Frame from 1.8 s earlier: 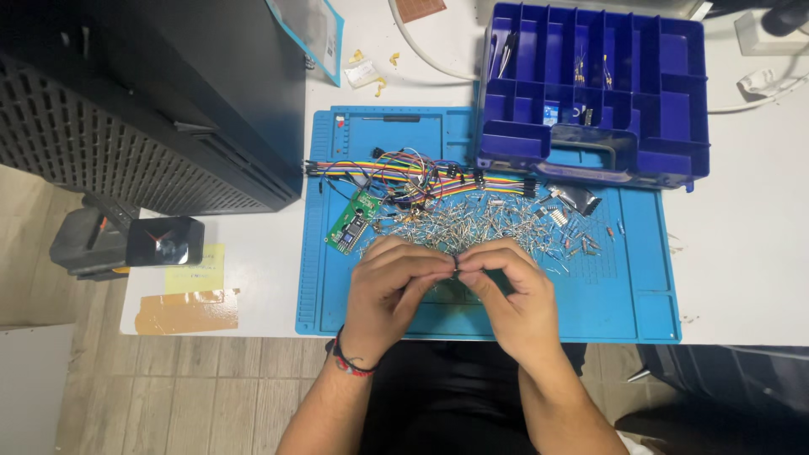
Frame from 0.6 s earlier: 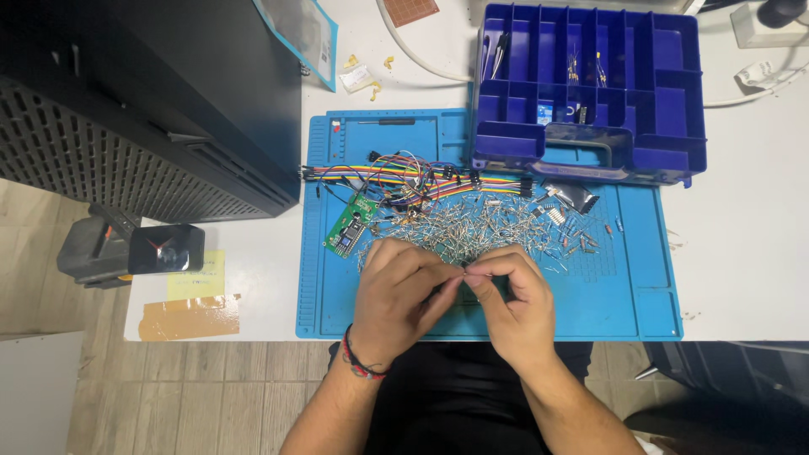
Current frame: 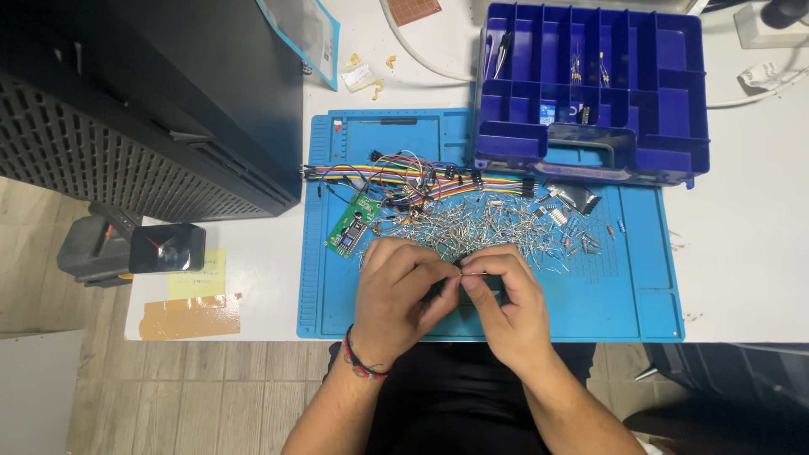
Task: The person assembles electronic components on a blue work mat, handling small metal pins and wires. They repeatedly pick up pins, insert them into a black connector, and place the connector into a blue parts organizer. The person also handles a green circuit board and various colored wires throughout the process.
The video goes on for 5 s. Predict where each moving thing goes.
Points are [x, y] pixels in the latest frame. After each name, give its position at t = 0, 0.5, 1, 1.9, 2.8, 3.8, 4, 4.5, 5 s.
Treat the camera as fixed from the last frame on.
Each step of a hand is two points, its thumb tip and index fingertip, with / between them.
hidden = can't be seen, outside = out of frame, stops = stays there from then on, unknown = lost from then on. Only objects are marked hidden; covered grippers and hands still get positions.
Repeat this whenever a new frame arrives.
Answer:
small component with wire leads: [460, 269] [453, 269] [446, 266] [461, 286] [455, 291] [596, 94] [627, 52] hidden hidden
left hand: [460, 275]/[458, 273] [453, 270]/[453, 265] [448, 269]/[449, 238] [461, 284]/[464, 281] [447, 284]/[452, 288] [434, 283]/[438, 271] [438, 283]/[443, 274] [444, 288]/[449, 279] [451, 278]/[451, 264]
right hand: [467, 273]/[464, 269] [458, 284]/[455, 268] [452, 290]/[450, 264] [459, 286]/[468, 283] [459, 293]/[467, 290] [620, 162]/[634, 181] [638, 60]/[646, 62] [662, 60]/[680, 10] [650, 86]/[697, 82]

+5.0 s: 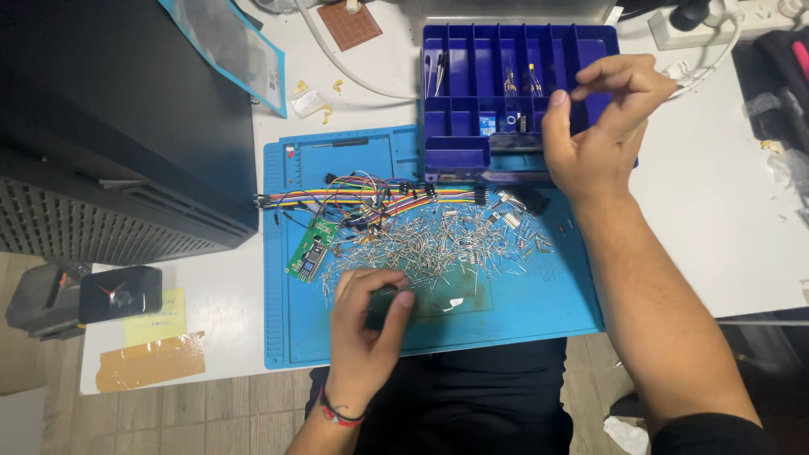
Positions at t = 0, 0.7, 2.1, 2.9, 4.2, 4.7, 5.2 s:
left hand: [406, 294]/[405, 279] [434, 251]/[418, 238] [430, 209]/[428, 190] [427, 209]/[425, 209] [432, 217]/[433, 221] [439, 220]/[432, 215] [439, 218]/[434, 213]
right hand: [567, 95]/[604, 90] [523, 119]/[553, 64] [438, 207]/[442, 203] [441, 211]/[442, 210] [439, 215]/[442, 216] [444, 212]/[447, 213] [442, 206]/[443, 203]

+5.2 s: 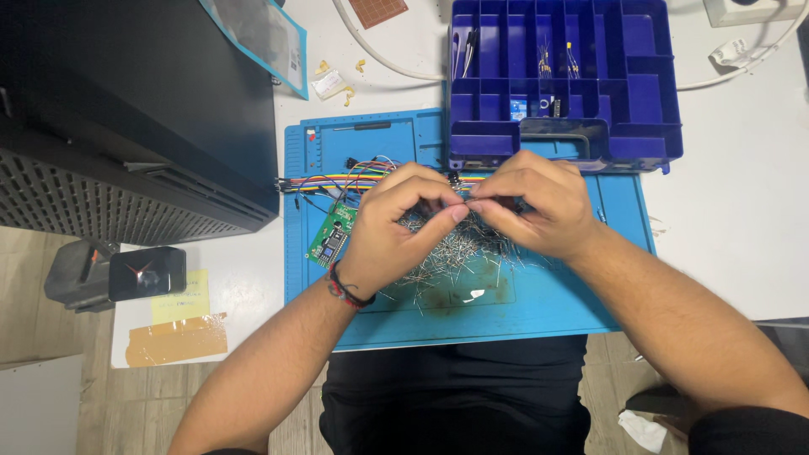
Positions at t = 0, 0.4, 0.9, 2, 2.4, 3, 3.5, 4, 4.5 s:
right hand: [468, 195]/[470, 192] [468, 192]/[467, 191] [467, 193]/[468, 189] [473, 191]/[470, 196] [468, 198]/[467, 196] [468, 200]/[465, 202] [469, 203]/[468, 204] [468, 203]/[466, 207] [460, 222]/[459, 182]

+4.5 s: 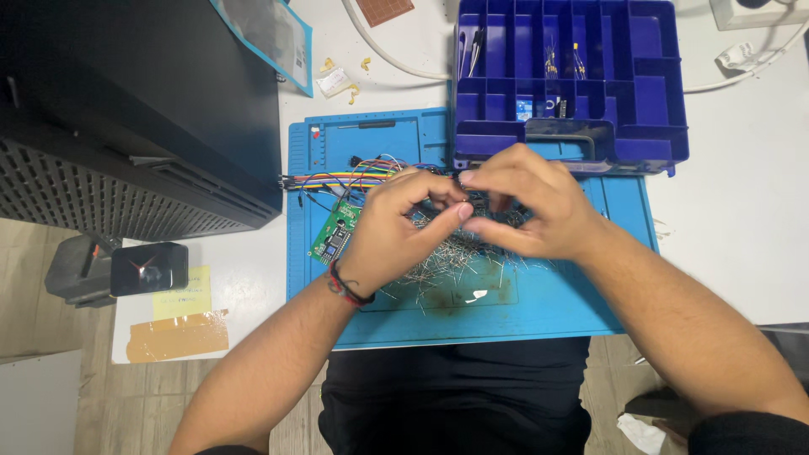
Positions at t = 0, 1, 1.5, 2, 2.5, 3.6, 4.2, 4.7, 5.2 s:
left hand: [467, 206]/[465, 201] [462, 197]/[461, 188] [457, 194]/[458, 183] [422, 214]/[445, 201] [436, 243]/[433, 229] [461, 208]/[465, 201] [460, 206]/[467, 201] [462, 209]/[465, 207] [456, 199]/[463, 192]
right hand: [465, 221]/[464, 180] [560, 84]/[592, 2] [601, 49]/outside [515, 156]/[521, 134] [483, 180]/[475, 179] [473, 198]/[472, 200] [472, 200]/[473, 202] [473, 200]/[475, 205] [491, 197]/[497, 183]

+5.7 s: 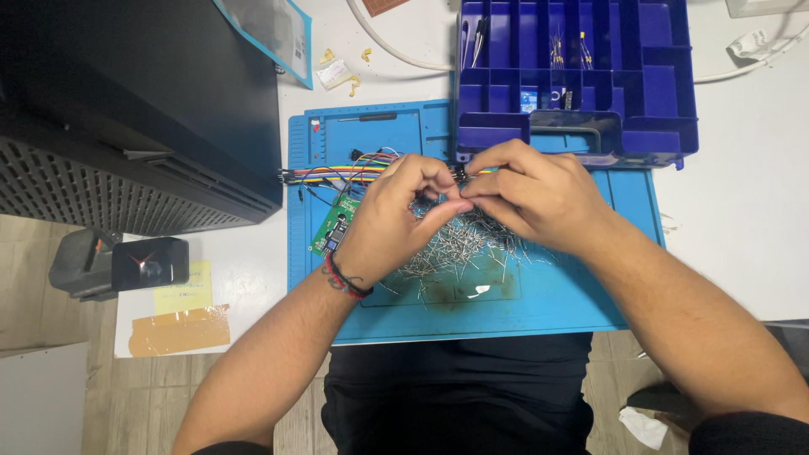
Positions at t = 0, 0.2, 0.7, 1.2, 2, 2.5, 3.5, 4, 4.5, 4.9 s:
small component with wire leads: [461, 196] [465, 191] [468, 186] [466, 185] [469, 189] [469, 191] [471, 192] [470, 190] [491, 154] [608, 35]
left hand: [465, 205]/[451, 187] [475, 216]/[456, 184] [464, 194]/[470, 185] [460, 189]/[463, 182] [462, 191]/[467, 185] [464, 194]/[468, 189] [465, 195]/[473, 191] [460, 195]/[468, 193] [446, 174]/[453, 169] [451, 179]/[451, 179]
right hand: [473, 189]/[471, 188] [474, 189]/[473, 189] [473, 185]/[474, 181] [474, 182]/[474, 180] [478, 182]/[477, 182] [476, 186]/[475, 182] [473, 189]/[474, 185] [476, 184]/[475, 183] [507, 144]/[503, 144] [620, 52]/[633, 64]

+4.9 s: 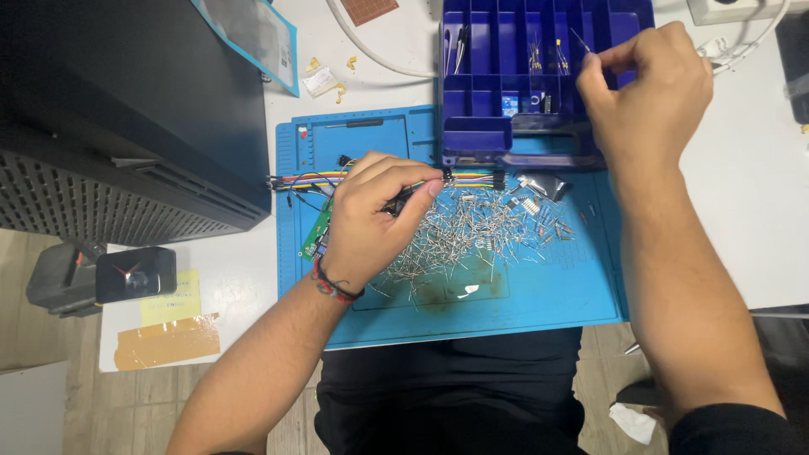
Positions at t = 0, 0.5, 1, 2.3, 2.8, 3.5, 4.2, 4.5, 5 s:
left hand: [438, 182]/[438, 182] [438, 187]/[445, 176] [449, 233]/[452, 208] [447, 203]/[448, 202] [447, 202]/[450, 184] [453, 198]/[459, 192] [453, 198]/[461, 197] stops
right hand: [595, 59]/[607, 70] [590, 54]/[603, 51] [496, 178]/[498, 175] [457, 220]/[461, 202] [464, 188]/[466, 188] [465, 192]/[467, 192] [461, 200]/[462, 198] stops

